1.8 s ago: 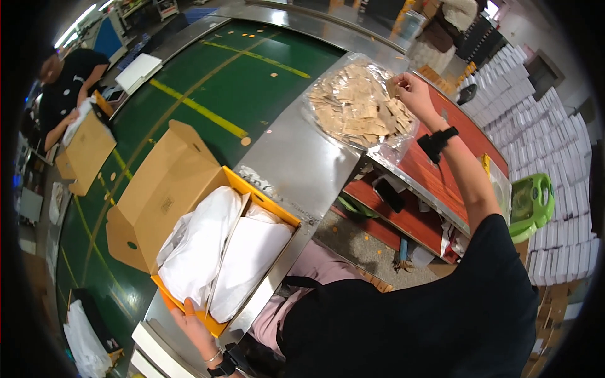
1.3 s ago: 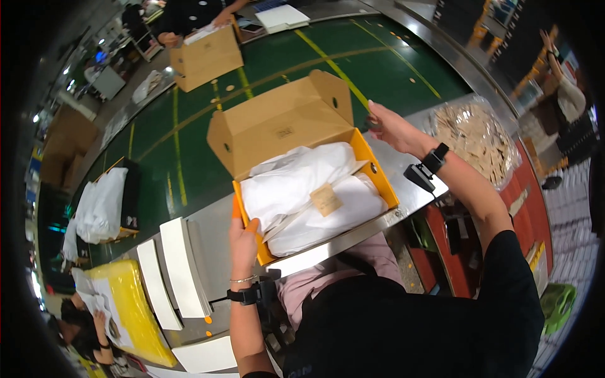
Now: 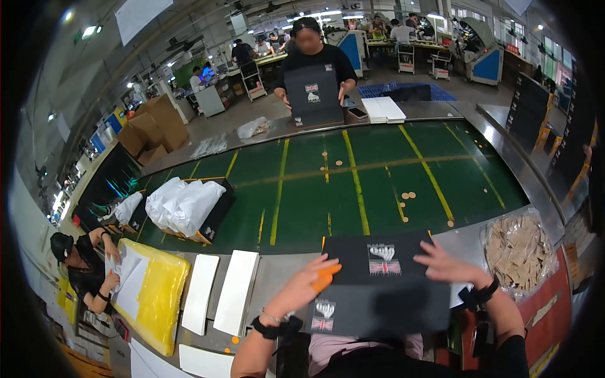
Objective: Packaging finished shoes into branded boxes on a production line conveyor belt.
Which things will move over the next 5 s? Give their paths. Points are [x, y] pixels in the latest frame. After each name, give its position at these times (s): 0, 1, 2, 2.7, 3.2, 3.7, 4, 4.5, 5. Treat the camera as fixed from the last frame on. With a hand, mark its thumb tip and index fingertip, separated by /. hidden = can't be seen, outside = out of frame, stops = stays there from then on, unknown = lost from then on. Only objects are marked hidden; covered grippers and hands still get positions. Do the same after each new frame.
black and orange shoebox: [378, 283] [386, 275] [390, 234] [374, 247] [349, 250] [376, 279] [486, 170] hidden hidden
black and orange shoebox: [210, 215] [210, 215] [210, 215] [210, 215] [210, 215] [210, 215] [210, 215] [210, 215] [223, 218]
shoe wrapped in white tissue: [199, 207] [199, 207] [199, 207] [199, 207] [199, 207] [199, 207] [199, 207] [199, 207] [211, 205]
left hand: [328, 281]/[334, 266] [298, 292]/[312, 271] [324, 243]/[322, 239] [323, 246]/[318, 226] [320, 266]/[321, 253] [291, 298]/[289, 292] [262, 282]/[257, 271] [182, 243]/[187, 249] [186, 229]/[200, 225]
right hand: [428, 273]/[420, 252] [473, 245]/[449, 234] [474, 194]/[458, 193] [438, 231]/[432, 223] [386, 268]/[369, 219] [407, 291]/[387, 265] [514, 204]/[514, 160] [390, 309]/[378, 266] [375, 317]/[374, 271]

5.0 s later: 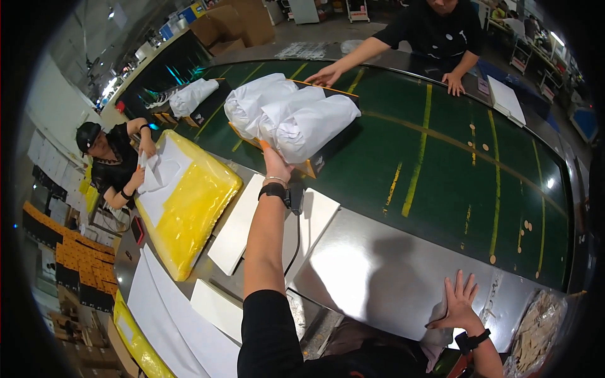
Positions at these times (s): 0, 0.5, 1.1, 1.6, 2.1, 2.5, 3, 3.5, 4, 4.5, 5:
black and orange shoebox: [323, 146] [353, 150] [427, 257] [418, 258] [418, 258] [441, 269] [418, 283] [433, 297] [453, 165] [473, 196] [412, 263]
shoe wrapped in white tissue: [290, 113] [318, 122] [430, 250] [445, 277] [498, 323] [498, 323] [498, 323] [498, 323] [498, 323] [498, 323] [489, 306]
shoe wrapped in white tissue: [317, 126] [357, 123] [451, 263] [466, 276] [510, 306] [514, 326] stops
left hand: [261, 139]/[279, 138] [330, 145]/[343, 145] [397, 301]/[379, 273] [443, 250]/[435, 225] [451, 280]/[454, 252] [411, 275]/[410, 255] [355, 210]/[415, 233] [380, 248]/[374, 222] [392, 196]/[393, 182] [431, 247]/[436, 249] [367, 303]/[378, 313]
right hand: [428, 331]/[450, 280] [419, 323]/[441, 273] [475, 236]/[482, 221] [483, 286]/[477, 262] [516, 314]/[516, 303] [444, 308]/[466, 277] [451, 320]/[455, 273] [548, 308]/[546, 287] [528, 264]/[527, 252] [556, 221]/[573, 191] [484, 308]/[510, 284]

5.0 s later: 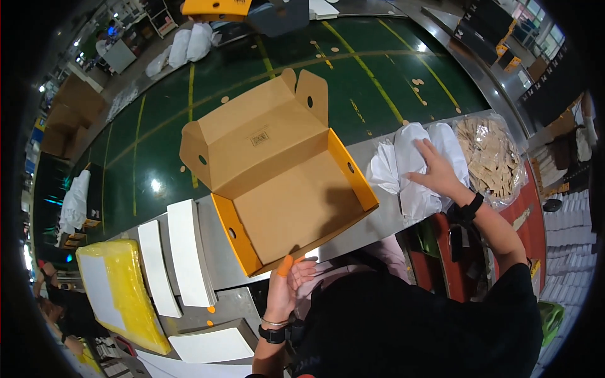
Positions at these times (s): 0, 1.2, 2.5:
shoe wrapped in white tissue: [413, 172] [308, 197] [317, 199]
shoe wrapped in white tissue: [449, 156] [449, 156] [442, 168]
white cardboard divider strip: [190, 252] [184, 254] [318, 191]
left hand: [283, 256]/[307, 256] [212, 264]/[196, 262] [292, 221]/[292, 205]
right hand: [412, 177]/[420, 140] [369, 253]/[331, 216] [448, 172]/[448, 147]

